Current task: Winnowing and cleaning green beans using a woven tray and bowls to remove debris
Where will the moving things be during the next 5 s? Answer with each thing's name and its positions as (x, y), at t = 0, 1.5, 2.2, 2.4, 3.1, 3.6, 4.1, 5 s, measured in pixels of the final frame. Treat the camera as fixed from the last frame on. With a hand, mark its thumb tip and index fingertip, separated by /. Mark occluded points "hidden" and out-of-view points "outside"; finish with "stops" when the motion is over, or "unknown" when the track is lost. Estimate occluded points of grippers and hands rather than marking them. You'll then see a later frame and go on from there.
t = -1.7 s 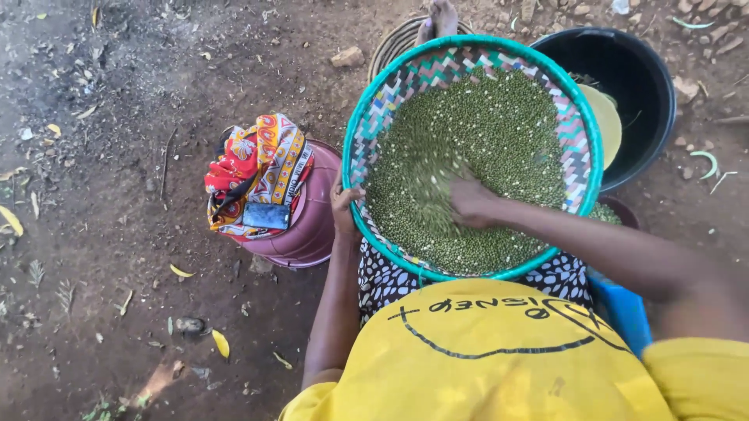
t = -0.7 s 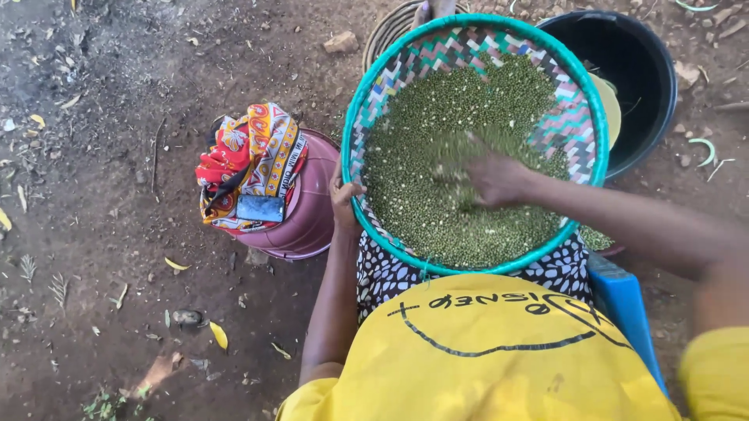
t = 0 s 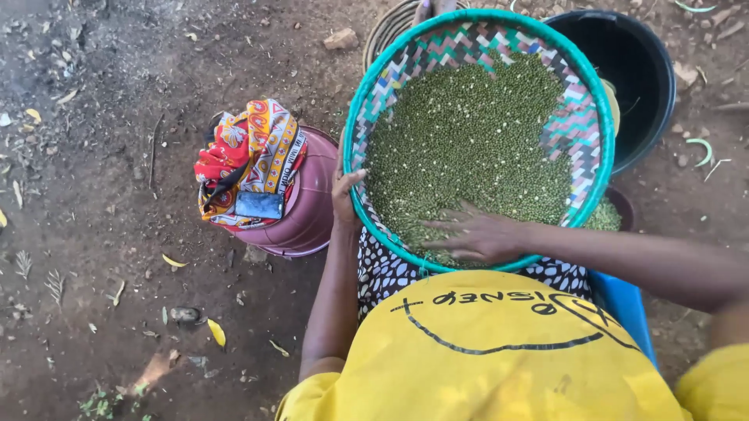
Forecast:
left hand: (365, 170)/(348, 135) (368, 177)/(349, 124) (366, 181)/(346, 131) (361, 182)/(347, 138) (366, 179)/(346, 127) (365, 187)/(346, 134) (366, 185)/(344, 130) (365, 174)/(344, 128)
right hand: (450, 260)/(422, 247) (461, 205)/(471, 206) (482, 148)/(501, 143) (482, 123)/(461, 90) (498, 237)/(478, 216) (429, 147)/(460, 144) (435, 211)/(451, 202) (430, 192)/(442, 180)

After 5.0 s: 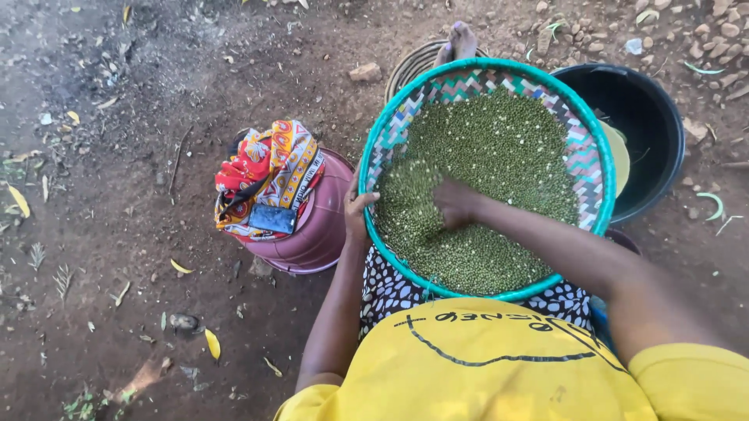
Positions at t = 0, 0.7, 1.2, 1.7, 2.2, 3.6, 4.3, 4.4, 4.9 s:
round woven tray with teal rim: (487, 179) (489, 181) (490, 180) (492, 175) (492, 169) (531, 113) (514, 125) (500, 166) (520, 111)
pile of green mung beans: (477, 189) (480, 190) (478, 192) (482, 183) (482, 181) (513, 129) (508, 131) (492, 166) (510, 128)
left hand: (383, 193)/(366, 150) (379, 197)/(363, 158) (382, 197)/(366, 146) (379, 194)/(362, 155) (381, 196)/(364, 155) (339, 184)/(336, 157) (348, 152)/(366, 140) (365, 169)/(375, 160) (344, 146)/(356, 142)
right hand: (441, 219)/(453, 208) (427, 254)/(469, 253) (431, 175)/(477, 169) (439, 272)/(426, 244) (417, 213)/(422, 208) (735, 148)/(691, 86) (677, 125)/(654, 121) (644, 146)/(613, 120) (691, 105)/(662, 96)

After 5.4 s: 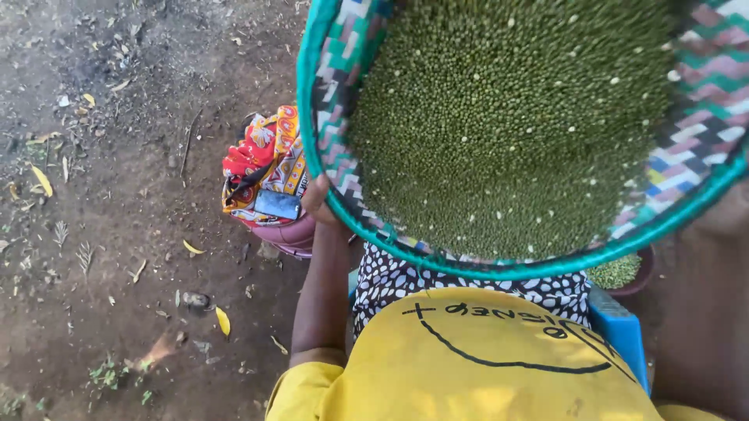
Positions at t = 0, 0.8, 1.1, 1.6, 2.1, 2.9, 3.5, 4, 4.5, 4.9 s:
round woven tray with teal rim: (529, 76) (490, 148) (522, 104) (490, 163) (489, 149) (490, 153) (491, 156) (489, 160) stops
pile of green mung beans: (506, 117) (476, 152) (489, 129) (474, 175) (477, 153) (472, 163) (470, 161) (473, 166) (471, 172) (469, 179)
left hand: (351, 143)/(358, 133) (355, 144)/(359, 141) (327, 159)/(337, 152) (361, 155)/(359, 133) (356, 140)/(373, 128) (371, 172)/(361, 141) (372, 194)/(363, 161) (375, 192)/(365, 159) (375, 185)/(361, 146) (370, 192)/(357, 156)
right hand: (746, 133)/(711, 109) (628, 131)/(605, 122) (726, 123)/(689, 56) (627, 145)/(611, 124) (627, 131)/(619, 110) (617, 153)/(610, 139) (437, 238)/(409, 219) (471, 152)/(470, 119) (474, 168)/(461, 132) (406, 168)/(395, 125)

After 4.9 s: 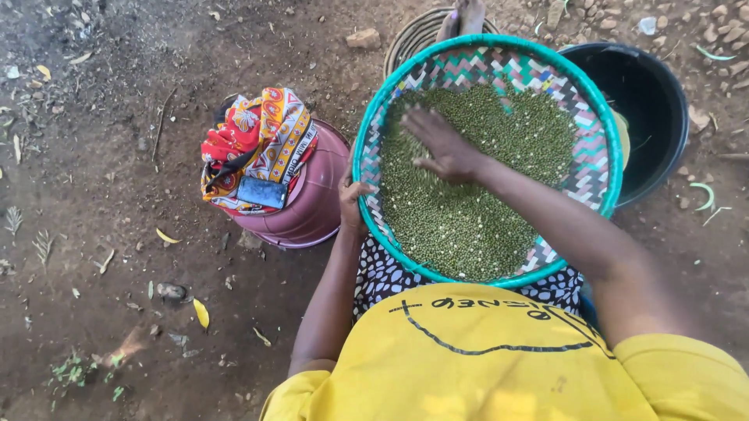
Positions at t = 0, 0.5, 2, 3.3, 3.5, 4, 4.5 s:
round woven tray with teal rim: (488, 160) (491, 162) (493, 171) (496, 168) (500, 172) (494, 167) (500, 166)
pile of green mung beans: (474, 178) (475, 178) (467, 183) (474, 187) (475, 187) (475, 188) (472, 197)
left hand: (370, 189)/(357, 150) (378, 179)/(361, 140) (383, 202)/(373, 185) (381, 203)/(365, 169) (380, 199)/(365, 178) (378, 198)/(353, 165) (381, 199)/(366, 162)
right hand: (409, 165)/(400, 120) (462, 163)/(456, 122) (436, 150)/(433, 102) (463, 161)/(460, 124) (416, 187)/(433, 170) (513, 140)/(509, 91) (446, 223)/(425, 187)

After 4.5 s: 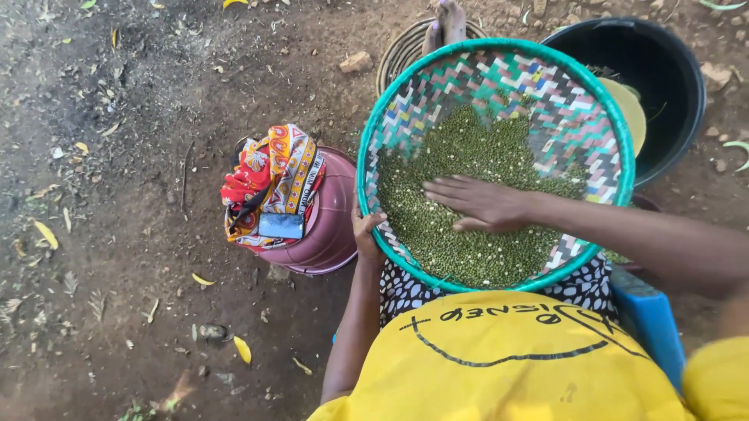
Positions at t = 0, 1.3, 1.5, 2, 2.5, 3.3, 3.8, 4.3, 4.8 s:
pile of green mung beans: (474, 201) (471, 191) (470, 183) (479, 178) (483, 182) (478, 185) (483, 173) (478, 178) (483, 172)
right hand: (451, 231)/(426, 198) (408, 197)/(408, 186) (450, 164)/(452, 151) (449, 232)/(465, 227) (474, 193)/(507, 191) (445, 159)/(500, 172) (450, 219)/(462, 215) (496, 196)/(487, 172) (448, 232)/(452, 225)

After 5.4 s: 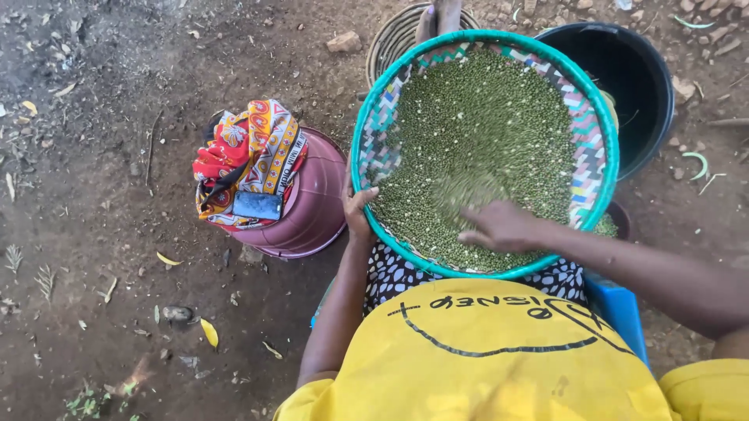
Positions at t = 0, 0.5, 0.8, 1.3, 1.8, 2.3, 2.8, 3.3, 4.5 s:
left hand: (381, 188)/(359, 151) (380, 182)/(367, 167) (374, 193)/(355, 153) (374, 188)/(353, 151) (378, 203)/(362, 167) (384, 198)/(367, 160) (375, 194)/(348, 150) (373, 197)/(350, 154) (384, 199)/(367, 170)
right hand: (457, 245)/(449, 213) (443, 194)/(433, 184) (473, 117)/(470, 73) (454, 230)/(436, 200) (425, 174)/(439, 159) (479, 166)/(495, 158) (484, 229)/(462, 210) (464, 271)/(445, 260) (432, 193)/(423, 187)

